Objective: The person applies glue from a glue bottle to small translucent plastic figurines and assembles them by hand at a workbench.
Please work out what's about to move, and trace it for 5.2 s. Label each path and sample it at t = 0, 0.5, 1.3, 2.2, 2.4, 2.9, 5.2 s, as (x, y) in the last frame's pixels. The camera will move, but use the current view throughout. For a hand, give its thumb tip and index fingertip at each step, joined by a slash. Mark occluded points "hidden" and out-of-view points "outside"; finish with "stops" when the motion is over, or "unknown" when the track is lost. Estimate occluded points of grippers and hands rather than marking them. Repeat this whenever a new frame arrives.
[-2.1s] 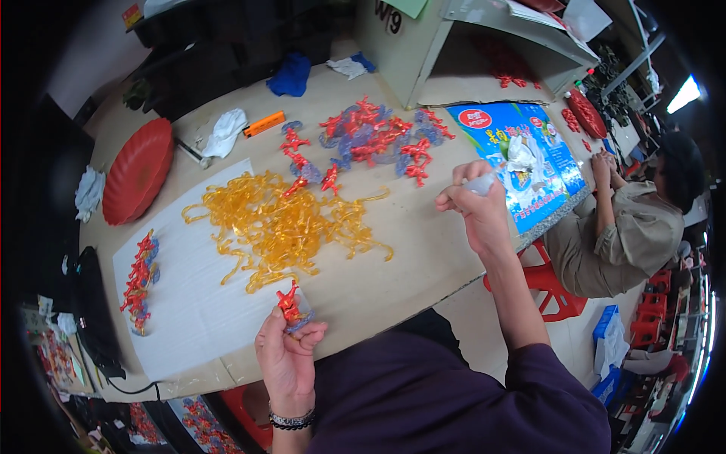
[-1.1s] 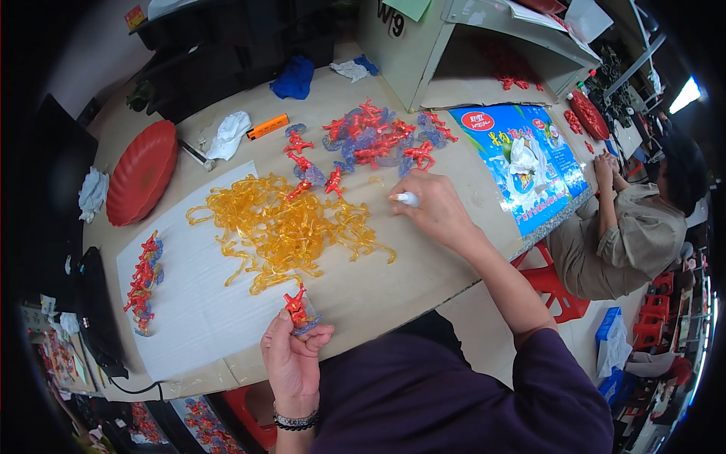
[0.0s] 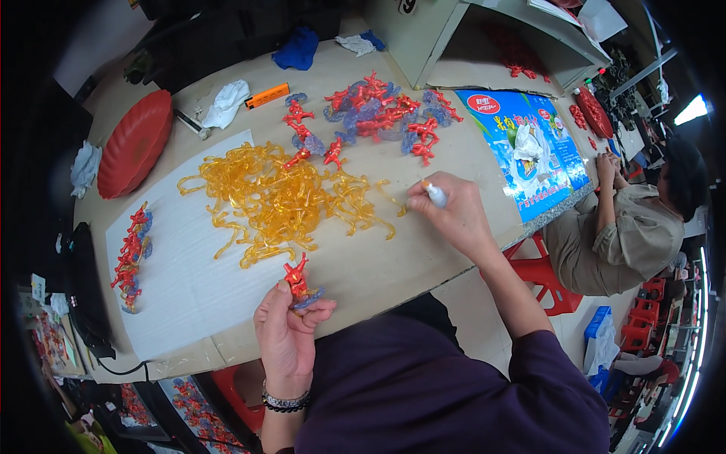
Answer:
red figurine on translucent blue base: (298, 281) (306, 279) (315, 281) (313, 275) (305, 269) (302, 269) (312, 277)
small white glue bottle: (436, 195) (426, 226) (370, 263) (371, 263) (365, 271) (364, 283) (366, 260)
translucent yellow plastic ribbon piece: (394, 201) (381, 239) (321, 289) (312, 292) (305, 290) (302, 289) (311, 303)
left hand: (279, 283)/(301, 272) (287, 281)/(309, 275) (336, 309)/(315, 271) (328, 303)/(304, 274) (317, 297)/(295, 267) (312, 297)/(298, 268) (327, 303)/(301, 274)
right hand: (415, 200)/(420, 192) (388, 233)/(387, 227) (340, 278)/(339, 269) (335, 280)/(332, 271) (331, 283)/(321, 265) (329, 282)/(323, 263) (330, 279)/(334, 275)

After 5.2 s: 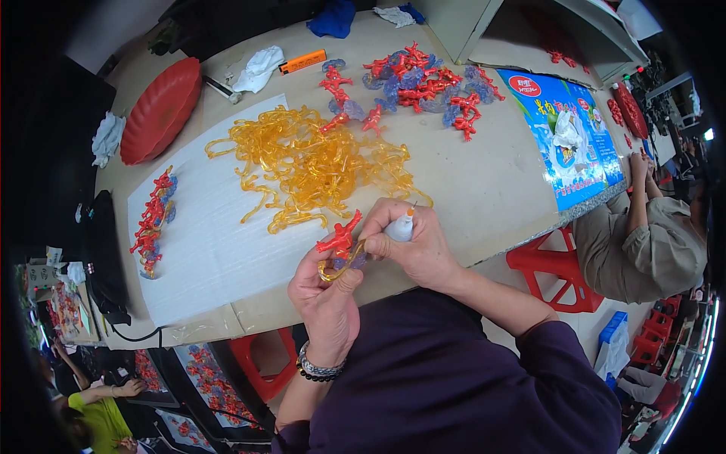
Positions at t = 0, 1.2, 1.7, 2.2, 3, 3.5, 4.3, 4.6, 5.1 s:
red figurine on translucent blue base: (343, 243) (347, 234) (351, 231) (352, 239) (349, 243) (342, 243) (333, 232) (340, 226) (343, 231)
small white glue bottle: (400, 228) (395, 227) (397, 224) (400, 229) (397, 230) (392, 231) (395, 250) (386, 249) (388, 254)
translucent yellow plastic ribbon piece: (339, 270) (337, 249) (340, 250) (341, 254) (338, 255) (333, 254) (323, 247) (330, 245) (332, 249)
left hand: (357, 271)/(331, 239) (339, 258)/(329, 225) (339, 257)/(333, 225) (341, 262)/(334, 229) (338, 259)/(334, 235) (335, 254)/(328, 233) (331, 249)/(318, 228) (343, 251)/(325, 225) (350, 257)/(330, 225)
right hand: (361, 246)/(366, 242) (366, 241)/(365, 229) (376, 238)/(375, 235) (375, 249)/(376, 242) (372, 252)/(373, 244) (362, 257)/(366, 245) (356, 245)/(360, 231) (358, 235)/(359, 226) (355, 243)/(361, 230)

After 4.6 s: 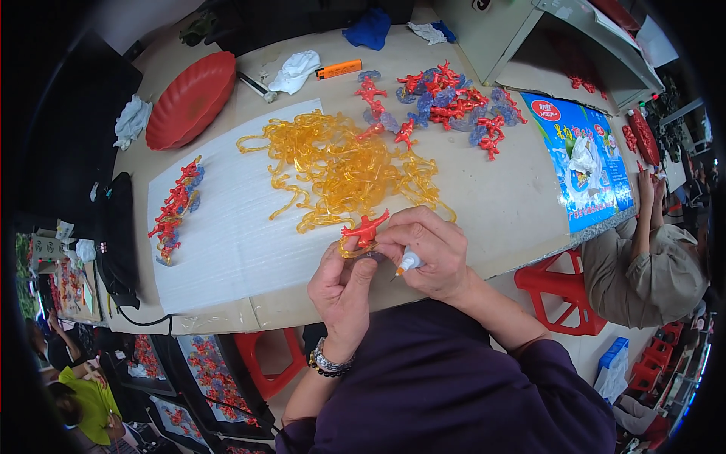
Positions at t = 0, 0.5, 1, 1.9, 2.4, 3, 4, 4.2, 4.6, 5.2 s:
red figurine on translucent blue base: (366, 235) (369, 240) (373, 247) (366, 255) (362, 252) (349, 235) (371, 241) stops
small white glue bottle: (411, 260) (412, 265) (417, 272) (421, 291) (419, 275) (418, 253) (408, 278) (407, 282) (403, 289) (412, 282)
translucent yellow plastic ribbon piece: (356, 252) (358, 257) (360, 264) (356, 269) (353, 264) (355, 244) (368, 255) (367, 256) (370, 254) (373, 251)
left hand: (367, 260)/(352, 233) (374, 265)/(357, 233) (379, 269)/(362, 240) (367, 267)/(361, 251) (360, 264)/(353, 243) (333, 245)/(345, 232) (350, 254)/(363, 244) (353, 254)/(366, 245) (355, 253)/(368, 249) (354, 247)/(368, 238)
right hand: (384, 245)/(388, 237) (381, 252)/(389, 241) (386, 259)/(395, 245) (385, 274)/(388, 266) (377, 276)/(389, 257) (378, 266)/(377, 234) (378, 278)/(375, 252) (378, 278)/(376, 255) (378, 276)/(376, 260) (381, 273)/(386, 253)

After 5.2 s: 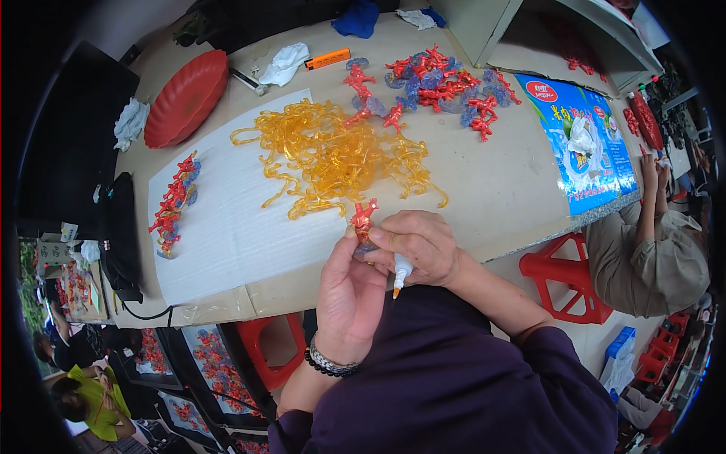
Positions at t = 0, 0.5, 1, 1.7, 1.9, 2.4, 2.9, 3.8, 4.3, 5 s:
red figurine on translucent blue base: (363, 225) (354, 221) (357, 227) (368, 236) (369, 240) (364, 241) (364, 231) (357, 229) stops
small white glue bottle: (403, 266) (425, 236) (437, 203) (443, 210) (436, 218) (418, 250) (418, 237) (420, 216) stops
translucent yellow plastic ribbon piece: (363, 235) (343, 233) (351, 239) (371, 248) (376, 253) (374, 253) (373, 244) (366, 237) (363, 234) (369, 223)
left hand: (344, 232)/(359, 223) (345, 233)/(349, 220) (352, 238)/(345, 225) (357, 256)/(364, 239) (360, 260)/(369, 248) (362, 266)/(367, 253) (364, 258)/(368, 241) (383, 254)/(343, 232) (363, 235)/(356, 204) (355, 224)/(366, 209)
right hand: (372, 257)/(374, 236) (385, 241)/(400, 220) (430, 216)/(429, 185) (433, 226)/(438, 194) (424, 237)/(427, 206) (383, 273)/(394, 229) (385, 255)/(387, 232) (385, 226)/(382, 212) (386, 223)/(382, 210) (381, 216)/(386, 203)

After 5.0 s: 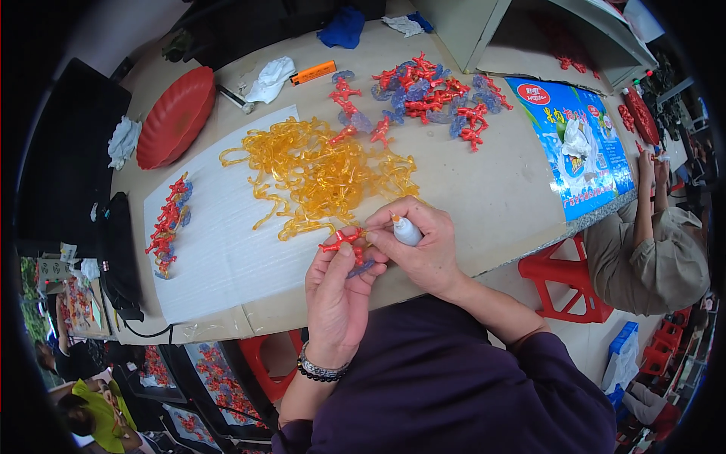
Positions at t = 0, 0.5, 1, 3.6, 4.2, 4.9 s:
small white glue bottle: (406, 232) (403, 230) (402, 228) (383, 235) (382, 233) (407, 245)
right hand: (369, 235)/(374, 222) (369, 230)/(372, 220) (368, 234)/(372, 226) (411, 247)/(399, 228) (415, 246)/(398, 231) (373, 249)/(383, 240)

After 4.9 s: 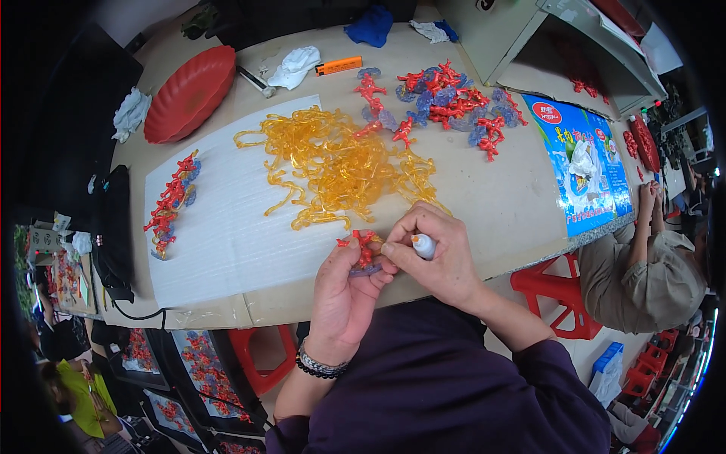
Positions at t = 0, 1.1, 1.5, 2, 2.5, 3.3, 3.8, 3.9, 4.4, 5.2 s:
red figurine on translucent blue base: (364, 249) (367, 256) (361, 255) (362, 251) (361, 245) (368, 259) (362, 248) (362, 248) (360, 257) (207, 219)
small white glue bottle: (423, 245) (423, 253) (421, 253) (426, 246) (443, 227) (422, 232) (419, 241) (419, 247) (423, 254) (456, 225)
translucent yellow plastic ribbon piece: (374, 247) (377, 255) (375, 255) (376, 252) (360, 254) (358, 269) (351, 256) (350, 257) (357, 265) (211, 227)
left hand: (348, 241)/(369, 237) (357, 247)/(375, 243) (363, 250)/(373, 244) (361, 247)/(371, 238) (363, 262)/(357, 212) (335, 245)/(376, 239) (355, 262)/(370, 240) (350, 261)/(368, 241) (345, 264)/(371, 245) (212, 229)/(220, 211)
right hand: (389, 246)/(399, 238) (388, 247)/(394, 248) (384, 250)/(393, 249) (387, 245)/(395, 247) (405, 228)/(407, 223) (382, 255)/(377, 239) (380, 249)/(384, 237) (378, 258)/(376, 240) (384, 264)/(373, 247) (421, 232)/(414, 216)

